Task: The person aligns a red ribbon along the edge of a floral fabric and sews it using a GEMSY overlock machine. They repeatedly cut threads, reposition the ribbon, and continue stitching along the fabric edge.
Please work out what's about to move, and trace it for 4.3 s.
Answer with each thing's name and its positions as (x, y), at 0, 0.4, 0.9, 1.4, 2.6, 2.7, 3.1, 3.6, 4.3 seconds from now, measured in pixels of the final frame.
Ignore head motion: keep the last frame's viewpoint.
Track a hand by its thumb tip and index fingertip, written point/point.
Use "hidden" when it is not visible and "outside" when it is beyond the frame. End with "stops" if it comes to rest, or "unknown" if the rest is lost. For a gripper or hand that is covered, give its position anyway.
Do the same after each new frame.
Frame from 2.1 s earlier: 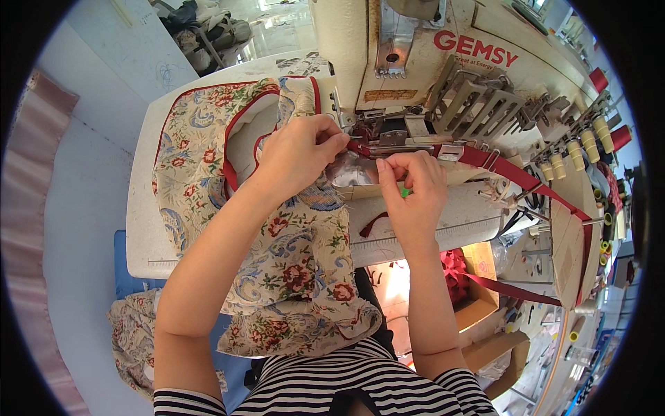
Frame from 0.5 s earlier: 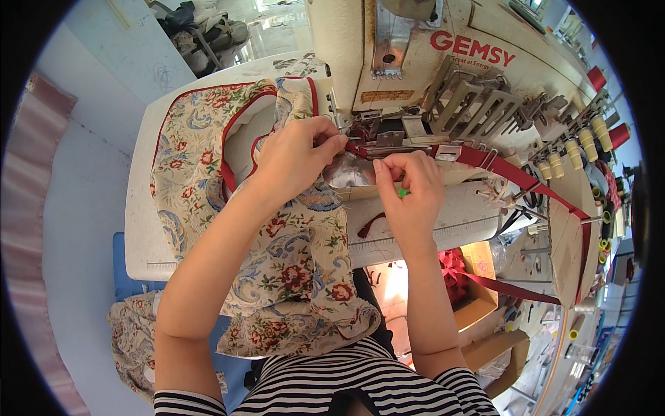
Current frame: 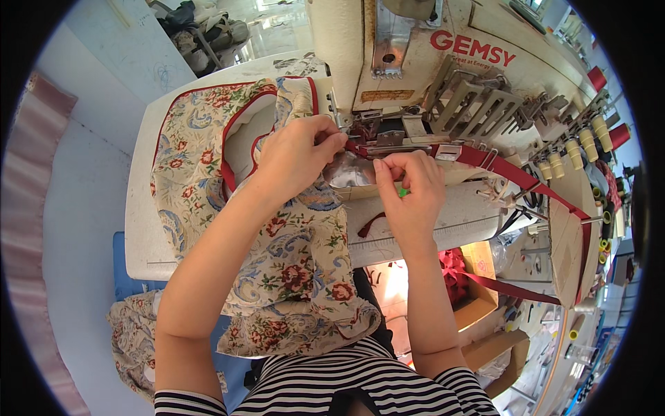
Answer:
black-handled scissors: (529, 205) (529, 205) (529, 205) (529, 205) (510, 191) (509, 190) (514, 257) (382, 308) (460, 299)
thin metal tweezers: (347, 136) (347, 135) (339, 144) (337, 210) hidden hidden (340, 220) (342, 222) hidden
thin red sewing thread: hidden (370, 156) hidden hidden hidden hidden (343, 207) (347, 208) hidden
left hand: (342, 141)/(331, 142) (342, 139)/(329, 142) (332, 150)/(327, 153) (333, 220)/(346, 206) (357, 220)/(352, 225) (358, 219)/(353, 223) (367, 218)/(361, 218) (369, 218)/(362, 222) (351, 216)/(351, 217)

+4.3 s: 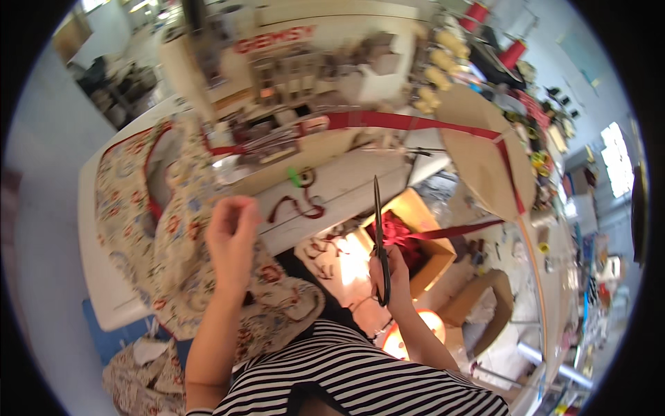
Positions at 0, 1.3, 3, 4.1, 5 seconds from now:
black-handled scissors: (380, 248) (422, 158) stops
thin metal tweezers: hidden (240, 212) (246, 205) (228, 150) (237, 140)
thin red sewing thread: hidden (245, 208) (253, 199) (255, 147) (257, 146)
left hand: (251, 204)/(252, 206) (224, 215)/(237, 213) (239, 214)/(246, 210) (220, 157)/(220, 161) (233, 143)/(226, 154)
right hand: (373, 258)/(377, 255) (257, 212)/(255, 203) (259, 201)/(261, 196) (261, 153)/(270, 152) (265, 149)/(274, 150)

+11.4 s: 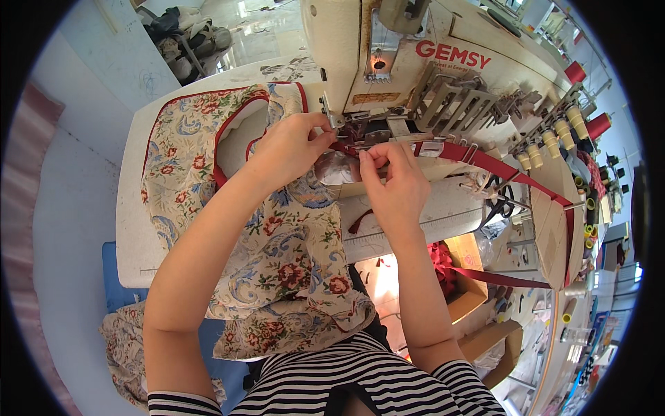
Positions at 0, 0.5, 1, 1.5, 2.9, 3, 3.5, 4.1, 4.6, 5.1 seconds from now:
thin metal tweezers: (337, 135) (337, 143) (317, 165) (291, 239) (291, 231) (291, 230) (318, 204) (330, 207) stops
thin red sewing thread: hidden hidden (346, 172) (355, 264) (378, 205) (384, 211) (341, 185) (341, 205) stops
left hand: (330, 139)/(325, 138) (326, 148)/(325, 145) (312, 173)/(315, 171) (285, 243)/(295, 236) (288, 233)/(293, 219) (288, 232)/(294, 218) (309, 211)/(314, 198) (323, 216)/(323, 208) (326, 212)/(326, 211) (327, 209)/(326, 213)

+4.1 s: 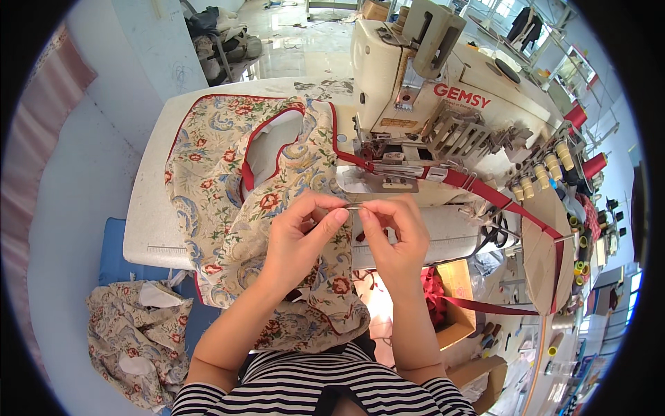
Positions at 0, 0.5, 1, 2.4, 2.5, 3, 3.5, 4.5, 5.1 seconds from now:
thin metal tweezers: (348, 208) (351, 207) (351, 206) (358, 155) stops
thin red sewing thread: (359, 207) (359, 207) (359, 206) (380, 165) stops
left hand: (342, 215)/(342, 209) (345, 212)/(344, 211) (346, 210)/(344, 214) (352, 157)/(346, 163) (353, 157)/(345, 162) (355, 156)/(343, 161) stops
right hand: (364, 214)/(368, 209) (364, 212)/(369, 209) (363, 213)/(368, 208) (383, 173)/(390, 177) stops

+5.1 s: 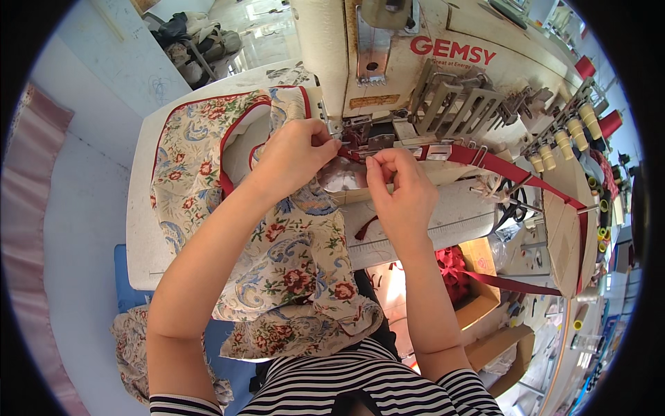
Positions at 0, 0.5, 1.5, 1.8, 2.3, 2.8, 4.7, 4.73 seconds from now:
thin red sewing thread: (365, 155) (365, 155) (365, 156) (365, 156) (365, 156) (365, 155) (318, 219) (316, 218)
left hand: (334, 144)/(322, 155) (335, 142)/(318, 152) (335, 146)/(325, 150) (335, 146)/(326, 150) (335, 146)/(325, 151) (334, 146)/(325, 151) (352, 226)/(350, 227) (349, 225)/(347, 227)
right hand: (372, 164)/(382, 163) (372, 163)/(381, 165) (372, 163)/(381, 165) (373, 163)/(380, 165) (373, 163)/(382, 166) (373, 164)/(381, 165) (453, 227)/(441, 231) (462, 230)/(448, 234)

